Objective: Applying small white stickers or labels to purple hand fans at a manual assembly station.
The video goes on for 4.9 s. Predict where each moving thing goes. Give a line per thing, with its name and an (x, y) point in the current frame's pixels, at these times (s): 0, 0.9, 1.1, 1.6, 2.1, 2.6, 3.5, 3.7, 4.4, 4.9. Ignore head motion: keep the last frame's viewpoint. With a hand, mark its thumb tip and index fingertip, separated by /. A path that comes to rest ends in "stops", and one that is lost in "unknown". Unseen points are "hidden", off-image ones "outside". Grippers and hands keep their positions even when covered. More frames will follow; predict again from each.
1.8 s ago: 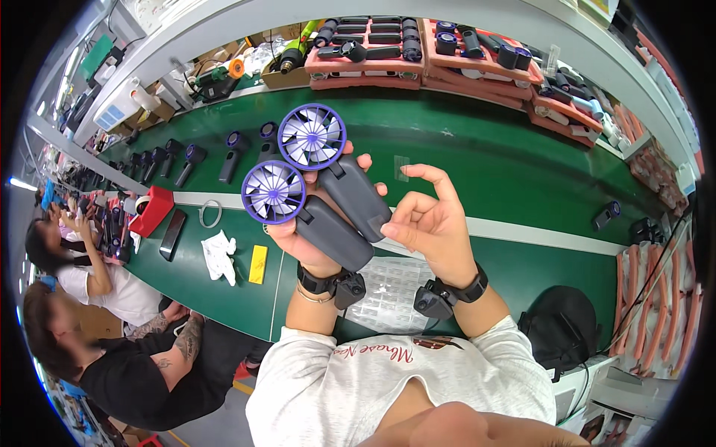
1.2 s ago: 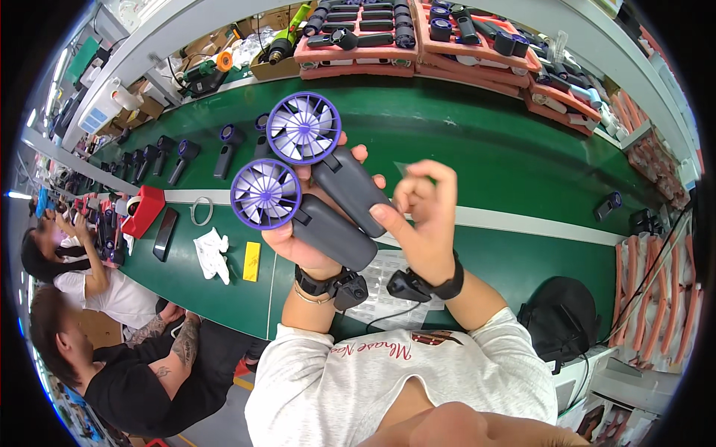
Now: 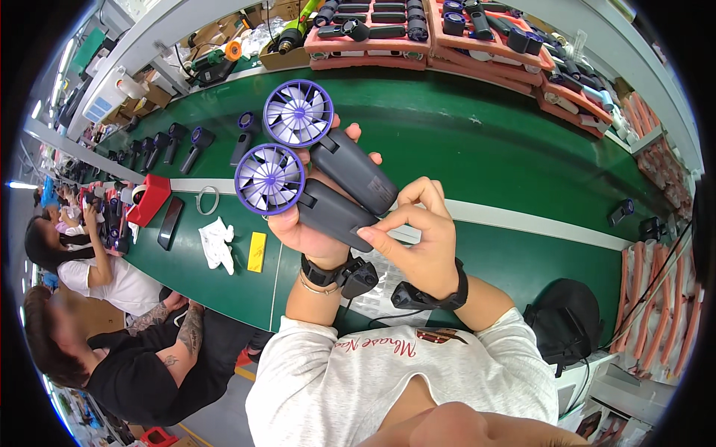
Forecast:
pair of purple and grey hand fans: (317, 170) (502, 153) (483, 164) (527, 171) stops
pair of purple and grey hand fans: (220, 143) (220, 143) (220, 143) (220, 143) (220, 143) (220, 143) (220, 143) (330, 124) (430, 158) (404, 170)
folded white backing paper strip: hidden (445, 241) (445, 241) (429, 237) (467, 230) (437, 216) (453, 233) stops
small clear label: hidden hidden hidden hidden hidden hidden (425, 138) (430, 140) (454, 124) (454, 140)
left hand: (285, 209)/(302, 134) (418, 155)/(430, 133) (435, 175)/(442, 148) (376, 230)/(379, 211) (378, 207)/(375, 187) (365, 190)/(360, 189) (318, 153)/(301, 141) (324, 130)/(301, 127) (320, 174)/(352, 124) (328, 227)/(357, 162)
right hand: (362, 239)/(378, 229) (473, 171)/(498, 179) (512, 177)/(531, 188) (482, 176)/(496, 176) (401, 212)/(403, 195) (416, 196)/(420, 185) (432, 191)/(439, 145) (437, 191)/(444, 146) (425, 194)/(451, 126) (416, 206)/(450, 142)

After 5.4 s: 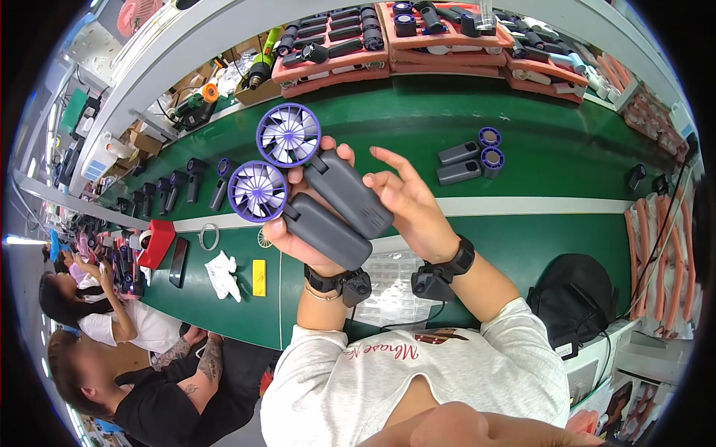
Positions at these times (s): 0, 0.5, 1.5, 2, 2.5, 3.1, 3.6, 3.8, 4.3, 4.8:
pair of purple and grey hand fans: (310, 188) (274, 191) (301, 178) (338, 177) (413, 140) (437, 165) stops
folded white backing paper strip: (390, 244) (390, 244) (390, 244) (390, 244) (390, 244) (390, 244) (374, 215) (371, 198) (361, 198) (348, 189)
small clear label: (371, 150) (350, 232) (349, 237) (355, 241) hidden hidden hidden hidden hidden hidden
left hand: (272, 228)/(290, 178) (275, 232)/(277, 168) (278, 215)/(301, 172) (285, 209)/(310, 166) (391, 168)/(392, 140) (378, 233)/(378, 210) (357, 225)/(355, 226) (348, 216)/(347, 219) (332, 203)/(341, 217) (320, 205)/(332, 209)
right hand: (375, 196)/(376, 154) (360, 239)/(360, 231) (345, 231)/(359, 172) (373, 194)/(365, 157) (457, 146)/(458, 123) (463, 146)/(466, 128) (382, 207)/(378, 186) (378, 213)/(369, 189) (380, 208)/(364, 191) (388, 189)/(373, 173)

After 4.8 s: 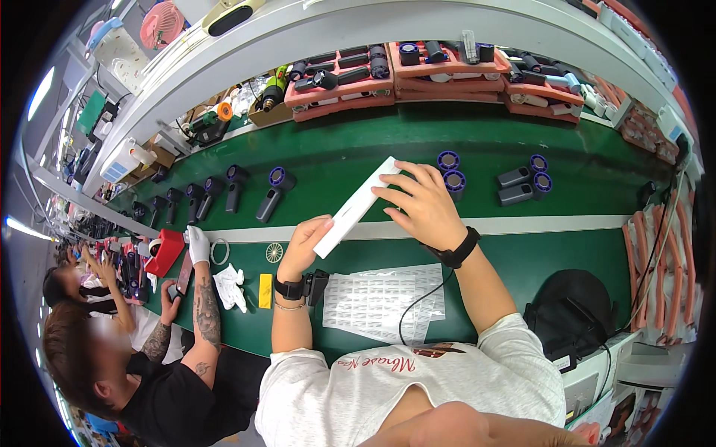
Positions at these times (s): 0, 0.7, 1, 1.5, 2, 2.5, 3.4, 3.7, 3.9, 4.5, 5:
folded white backing paper strip: (357, 207) (396, 256) (450, 249) (473, 256) (488, 263) (488, 254) (469, 257) stops
left hand: (330, 223)/(340, 227) (364, 264)/(359, 253) (376, 297)/(374, 273) (376, 296)/(373, 279) unknown
right hand: (392, 209)/(379, 194) (383, 260)/(368, 246) (464, 249)/(461, 242) (486, 245)/(485, 227) (477, 254)/(476, 244) (486, 242)/(483, 230) (497, 218)/(506, 201) (424, 275)/(412, 246) (415, 276)/(400, 250) stops

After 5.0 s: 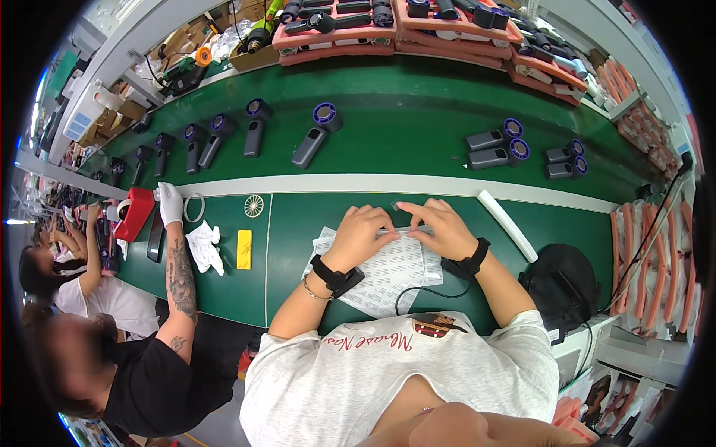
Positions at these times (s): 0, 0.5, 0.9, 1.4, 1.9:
pair of purple and grey hand fans: (285, 131) (285, 131) (294, 127) (333, 120) (289, 149)
small clear label: hidden (417, 160) (484, 131) (475, 128) (356, 177)
left hand: (396, 238)/(387, 234) (369, 210)/(359, 187) (286, 122)/(273, 121) (342, 137)/(320, 119) (268, 183)/(284, 115)
right hand: (414, 237)/(402, 204) (427, 185)/(439, 139) (494, 163)/(548, 118) (484, 151)/(529, 106) (368, 180)/(386, 109)

